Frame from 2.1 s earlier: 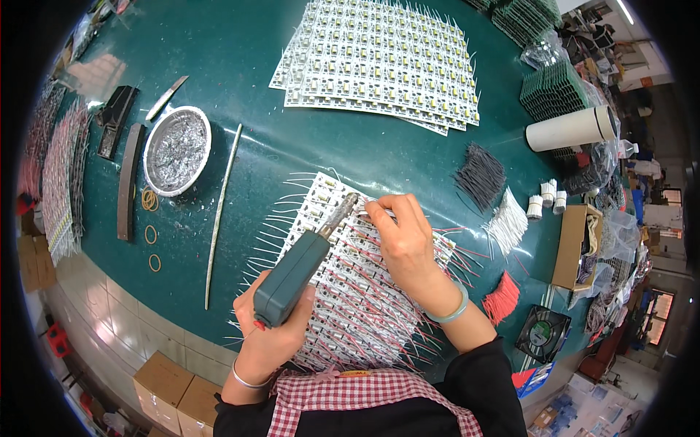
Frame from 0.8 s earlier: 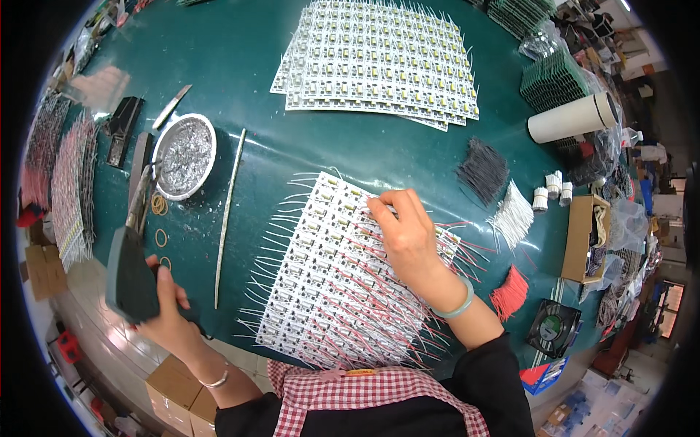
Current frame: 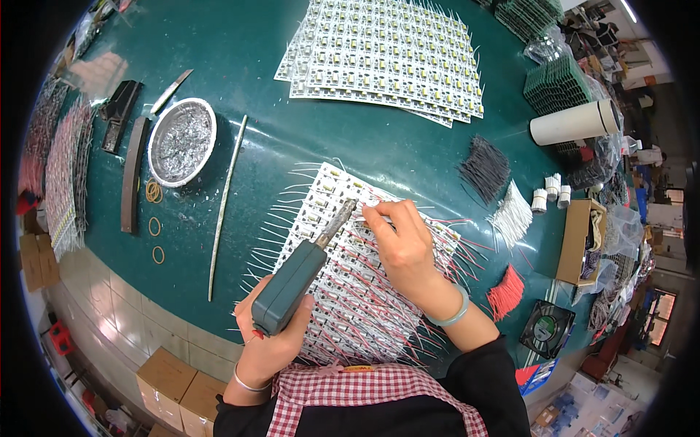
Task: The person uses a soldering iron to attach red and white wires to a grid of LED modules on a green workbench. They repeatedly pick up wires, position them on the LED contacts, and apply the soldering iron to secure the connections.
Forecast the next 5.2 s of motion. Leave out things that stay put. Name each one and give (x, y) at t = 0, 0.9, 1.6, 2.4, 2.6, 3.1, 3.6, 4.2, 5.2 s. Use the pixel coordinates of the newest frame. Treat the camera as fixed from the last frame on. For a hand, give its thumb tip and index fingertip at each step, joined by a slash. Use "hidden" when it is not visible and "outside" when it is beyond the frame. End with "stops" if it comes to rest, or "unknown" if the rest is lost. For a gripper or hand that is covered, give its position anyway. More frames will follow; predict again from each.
green soldering gun: (300, 269) (288, 273) (289, 283) (296, 280) (295, 280) (283, 286) (284, 295) (291, 292) (278, 306)
small bunch of white wires: (364, 206) (364, 206) (357, 221) (357, 221) (357, 221) (359, 219) (352, 234) (350, 233) (343, 247)
left hand: (308, 298)/(299, 286) (301, 302)/(291, 291) (298, 314)/(289, 297) (303, 312)/(294, 301) (303, 311)/(294, 299) (295, 316)/(286, 305) (293, 325)/(283, 307) (296, 321)/(289, 309) (289, 333)/(278, 318)
right hand: (379, 231)/(370, 209) (379, 231)/(371, 209) (372, 245)/(363, 222) (371, 245)/(364, 222) (370, 244)/(363, 222) (370, 244)/(364, 222) (368, 258)/(359, 236) (367, 256)/(356, 235) (360, 270)/(350, 249)

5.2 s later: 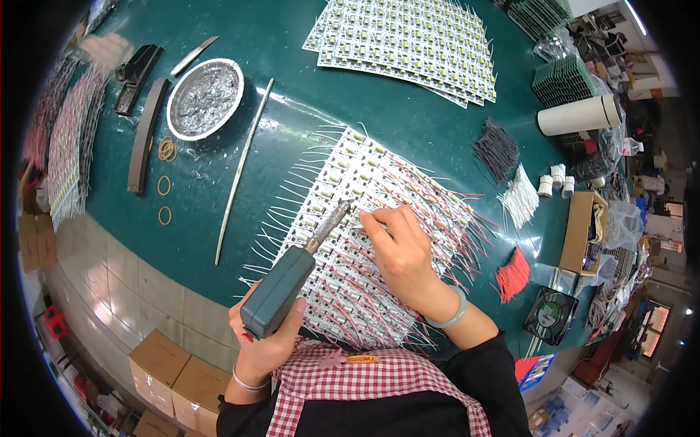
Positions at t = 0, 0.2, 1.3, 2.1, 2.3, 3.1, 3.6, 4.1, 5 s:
green soldering gun: (290, 271) (293, 271) (298, 271) (282, 279) (284, 281) (290, 284) (276, 288) (280, 294) (283, 297)
small bunch of white wires: (360, 213) (359, 214) (359, 212) (356, 225) (354, 226) (353, 227) (356, 230) (346, 240) (347, 238)
left hand: (299, 301)/(289, 284) (300, 305)/(291, 287) (302, 301)/(294, 289) (294, 309)/(283, 297) (293, 313)/(284, 299) (295, 313)/(288, 301) (289, 317)/(279, 306) (290, 323)/(280, 310) (290, 324)/(284, 313)
right hand: (375, 238)/(367, 214) (376, 237)/(366, 213) (376, 236)/(367, 213) (371, 246)/(363, 226) (371, 248)/(361, 228) (371, 246)/(360, 228) (371, 250)/(361, 234) (365, 261)/(350, 243) (360, 258)/(352, 241)

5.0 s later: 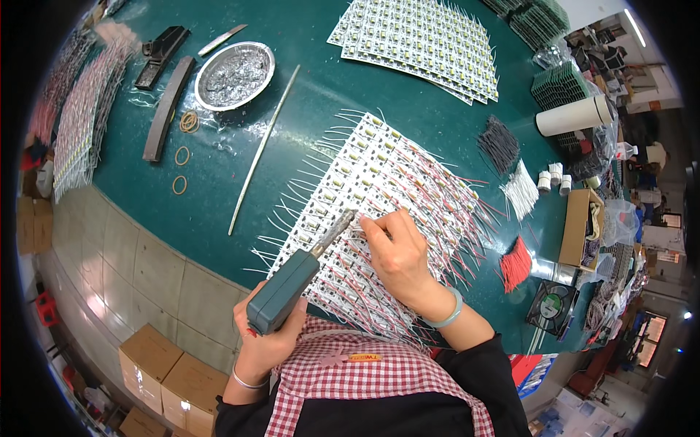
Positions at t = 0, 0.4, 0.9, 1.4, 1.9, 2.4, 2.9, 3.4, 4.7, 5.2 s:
green soldering gun: (295, 272) (287, 275) (282, 281) (276, 278) (269, 275) (271, 270) (264, 270) (266, 273) (266, 276) (275, 280)
small bunch of white wires: (361, 217) (361, 218) (356, 231) (364, 213) (391, 202) (447, 141) hidden hidden (377, 217) (356, 233)
left hand: (301, 301)/(295, 288) (298, 306)/(289, 294) (294, 311)/(284, 301) (288, 307)/(280, 300) (282, 306)/(273, 296) (284, 304)/(267, 290) (280, 301)/(265, 290) (280, 304)/(263, 293) (282, 309)/(269, 290) (285, 312)/(271, 286)
right hand: (373, 238)/(366, 219) (373, 237)/(366, 220) (370, 247)/(362, 231) (378, 231)/(369, 214) (398, 210)/(394, 203) (456, 150)/(446, 138) (459, 148)/(456, 147) (468, 147)/(464, 148) (392, 233)/(381, 222) (370, 248)/(360, 238)

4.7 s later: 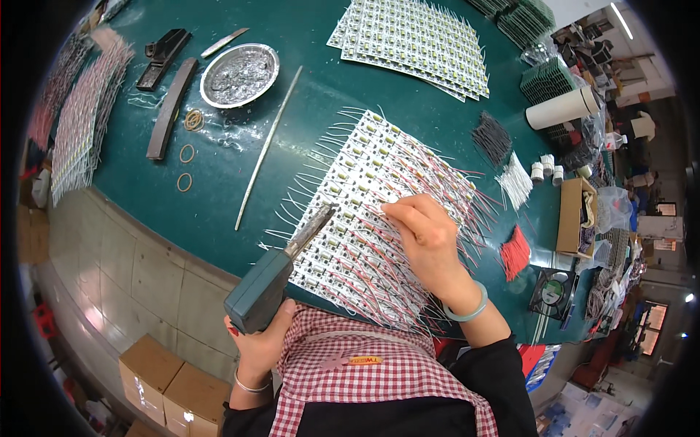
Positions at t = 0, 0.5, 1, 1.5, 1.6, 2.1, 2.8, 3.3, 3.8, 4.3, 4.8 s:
green soldering gun: (273, 271) (283, 275) (294, 279) (300, 277) (295, 278) (287, 280) (288, 290) (294, 291) (281, 295) (275, 295) (282, 302)
small bunch of white wires: (383, 208) (363, 225) (360, 223) (360, 223) (359, 223) (361, 222) (354, 236) (354, 235) (355, 234) (367, 263) (348, 247)
left hand: (290, 304)/(277, 286) (293, 307)/(279, 281) (301, 307)/(292, 294) (304, 304)/(297, 294) (303, 306)/(296, 295) (298, 307)/(290, 300) (296, 319)/(289, 305) (297, 318)/(291, 305) (293, 322)/(283, 308) (288, 324)/(279, 311) (290, 329)/(282, 316)
right hand: (398, 224)/(387, 212) (376, 239)/(367, 229) (373, 243)/(366, 224) (373, 244)/(366, 224) (373, 244)/(366, 224) (374, 243)/(366, 226) (365, 254)/(360, 237) (361, 254)/(361, 237) (364, 254)/(362, 237) (387, 284)/(375, 265) (357, 262)/(351, 252)

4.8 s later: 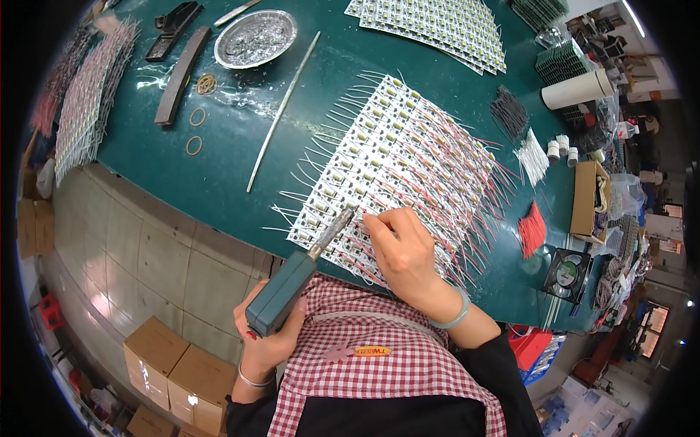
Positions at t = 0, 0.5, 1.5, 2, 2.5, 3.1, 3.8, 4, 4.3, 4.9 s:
green soldering gun: (293, 273) (299, 273) (281, 283) (286, 284) (293, 283) (280, 287) (285, 295) (287, 296) (278, 299) (274, 303)
small bunch of white wires: (364, 214) (364, 215) (370, 244) (357, 227) (358, 228) (358, 229) (349, 238) (349, 238) (349, 239) (342, 253)
left hand: (301, 302)/(292, 288) (301, 303)/(295, 290) (294, 310)/(283, 296) (294, 313)/(285, 301) (297, 309)/(288, 299) (291, 316)/(282, 302) (291, 322)/(282, 311) (293, 321)/(284, 311) (288, 324)/(279, 313) (285, 327)/(275, 314)
right hand: (373, 231)/(368, 219) (376, 233)/(369, 217) (383, 264)/(376, 246) (368, 241)/(362, 232) unknown

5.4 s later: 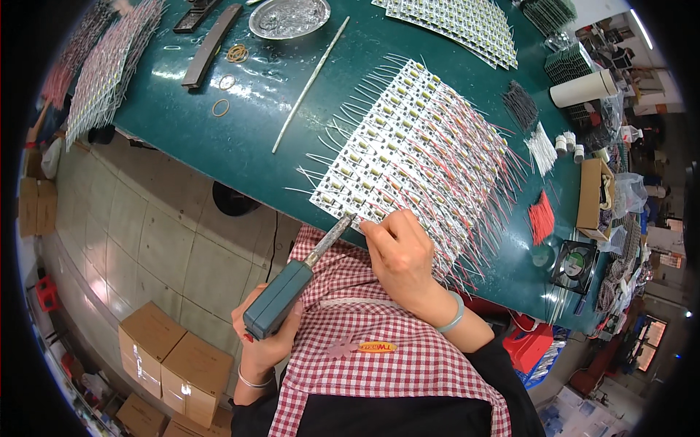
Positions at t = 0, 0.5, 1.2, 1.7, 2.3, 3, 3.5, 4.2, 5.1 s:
green soldering gun: (291, 279) (293, 278) (262, 262) (229, 218) (224, 160) (271, 119) (283, 116) (314, 104) (394, 109)
small bunch of white wires: (361, 222) (360, 222) (384, 242) (528, 154) hidden hidden hidden hidden hidden
small bunch of black wires: hidden hidden hidden hidden hidden (508, 105) (511, 102) hidden (438, 99)
left hand: (297, 306)/(289, 295) (297, 303)/(288, 292) (276, 291)/(261, 272) (248, 249)/(230, 224) (248, 195)/(222, 163) (295, 158)/(273, 124) (305, 154)/(288, 121) (334, 139)/(309, 103) (398, 135)/(388, 122)
right hand: (371, 234)/(366, 225) (371, 233)/(366, 225) (393, 250)/(392, 245) (527, 161)/(529, 160) (507, 123)/(513, 114) (513, 115)/(514, 110) (521, 115)/(516, 107) (481, 100)/(478, 94) (451, 119)/(446, 98)

